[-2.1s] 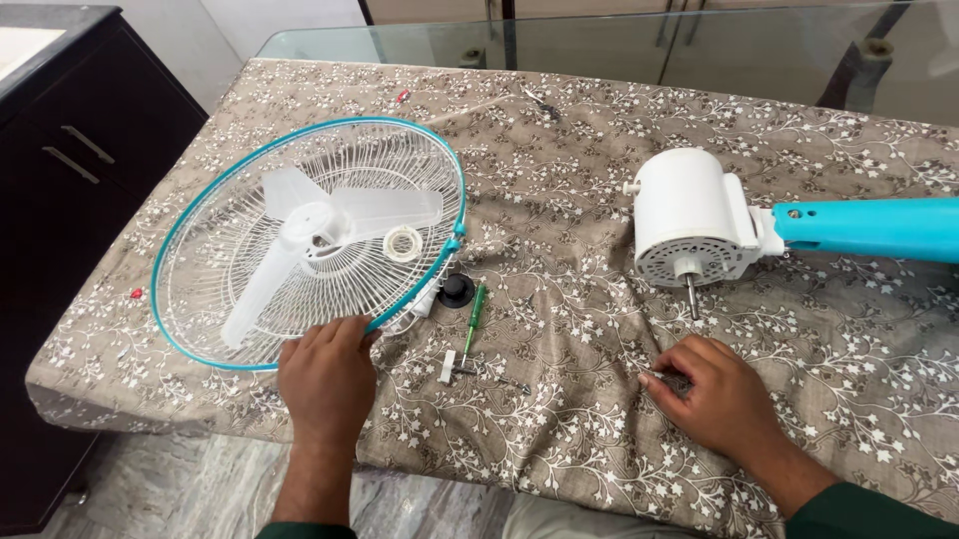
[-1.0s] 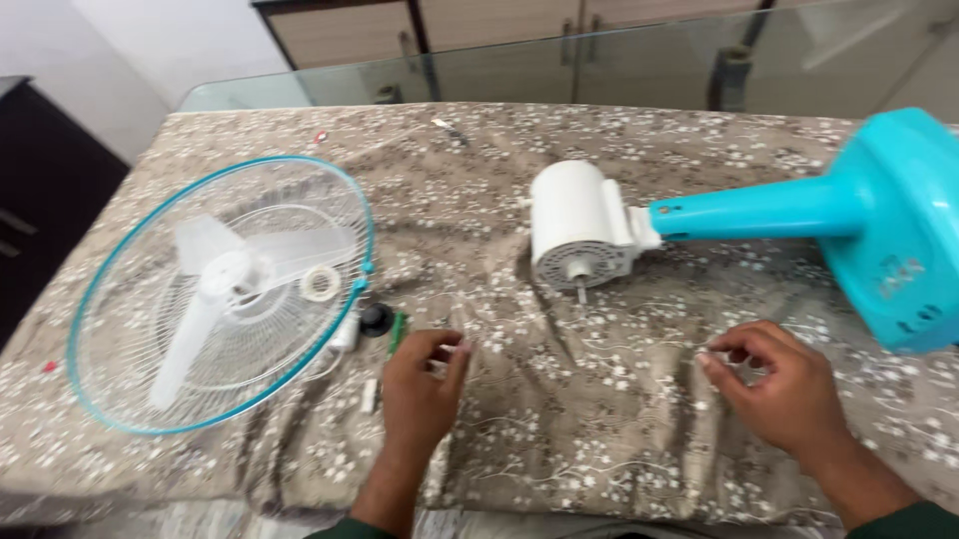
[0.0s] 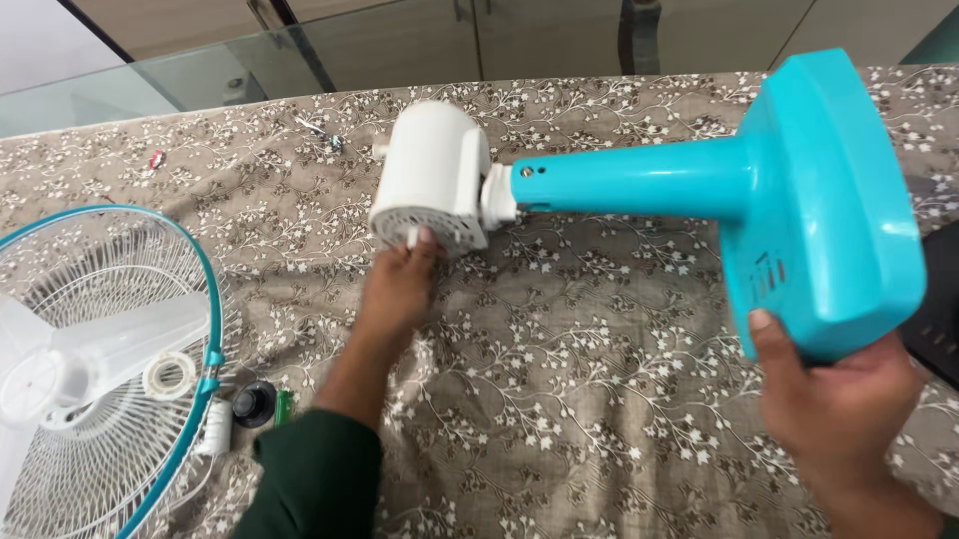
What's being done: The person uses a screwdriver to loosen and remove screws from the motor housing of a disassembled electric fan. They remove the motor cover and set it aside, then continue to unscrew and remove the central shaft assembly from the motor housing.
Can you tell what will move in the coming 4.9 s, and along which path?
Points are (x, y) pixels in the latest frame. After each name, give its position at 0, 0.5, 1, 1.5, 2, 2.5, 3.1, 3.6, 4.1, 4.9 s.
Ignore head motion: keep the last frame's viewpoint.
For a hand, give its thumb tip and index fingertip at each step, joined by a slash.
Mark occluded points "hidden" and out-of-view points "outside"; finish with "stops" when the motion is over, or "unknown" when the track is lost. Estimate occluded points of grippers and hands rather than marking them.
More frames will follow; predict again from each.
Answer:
teal fan stand with white motor: (652, 180) (582, 224) (562, 224) (552, 240) (493, 260) (480, 291) stops
bundle of fan wires: hidden hidden (646, 306) (646, 306) (646, 306) (646, 306) (534, 364) (533, 369) (536, 377) (537, 378)
left hand: (427, 233)/(444, 261) (381, 164)/(388, 197) (385, 209)/(357, 191) (577, 411)/(524, 362) (420, 402)/(419, 382) (387, 471)/(345, 475) (538, 475)/(528, 445) (545, 466)/(557, 475) stops
right hand: (765, 321)/(811, 291) (576, 397)/(582, 383) (579, 422)/(582, 397) (672, 384)/(683, 368) (672, 378)/(683, 371) (677, 378)/(691, 368) (548, 436)/(541, 435) (544, 409)/(528, 414) (534, 370)/(525, 378) (560, 419)/(553, 424)

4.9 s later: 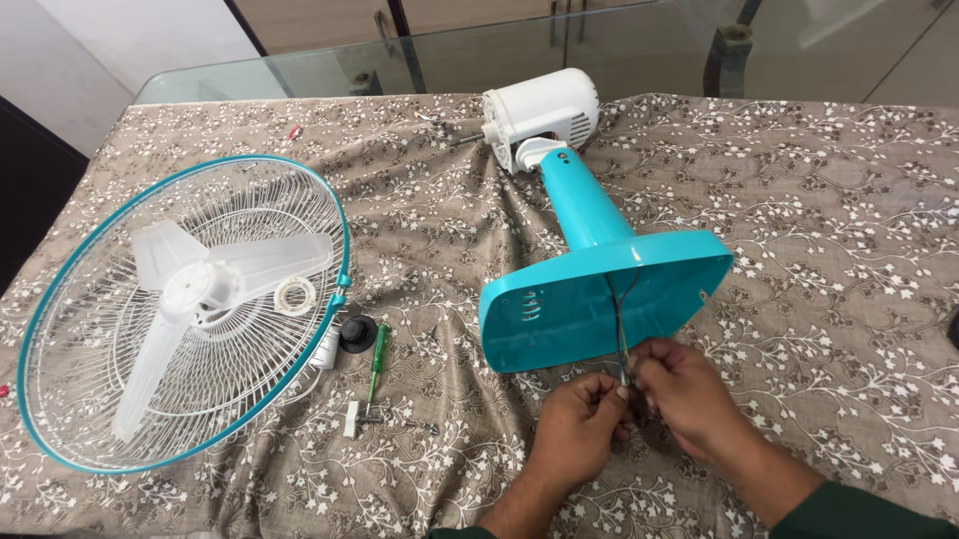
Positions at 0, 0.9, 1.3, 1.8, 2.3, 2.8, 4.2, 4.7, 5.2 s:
left hand: (623, 391)/(628, 404) (626, 391)/(626, 403) (628, 390)/(629, 404) (630, 394)/(629, 410) (624, 394)/(626, 409) (606, 365)/(604, 364) (614, 322)/(626, 341) stops
right hand: (638, 365)/(630, 368) (627, 321)/(616, 333) (621, 308)/(612, 323) (632, 369)/(628, 375) (623, 372)/(616, 378) (630, 368)/(622, 370) (629, 367)/(620, 373) (624, 359)/(621, 368) (632, 362)/(624, 367)

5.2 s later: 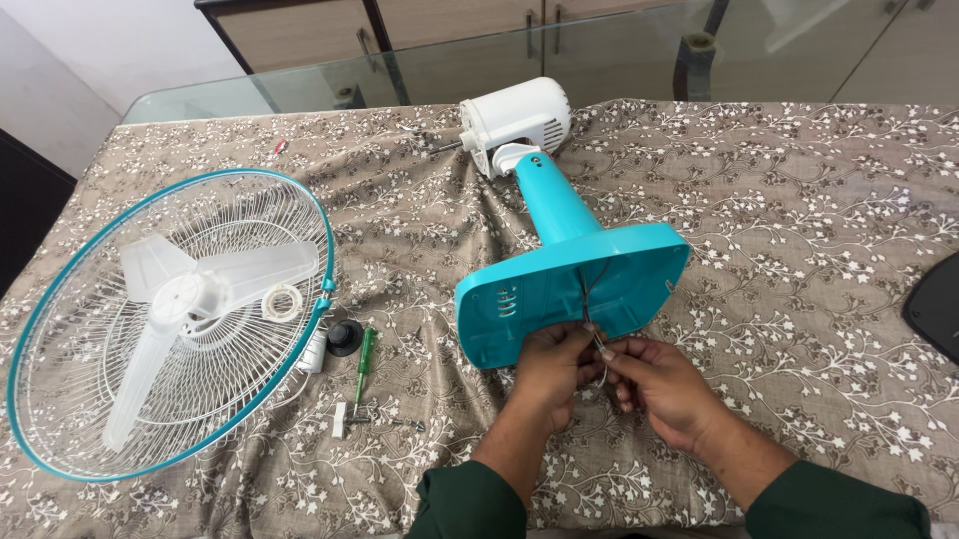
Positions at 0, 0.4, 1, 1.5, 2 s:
left hand: (588, 324)/(598, 334) (591, 326)/(600, 337) (606, 370)/(603, 385) (603, 370)/(600, 391) (601, 374)/(607, 399)
right hand: (608, 355)/(601, 361) (604, 349)/(601, 359) (610, 349)/(602, 354) (593, 309)/(587, 319) (613, 289)/(592, 309)

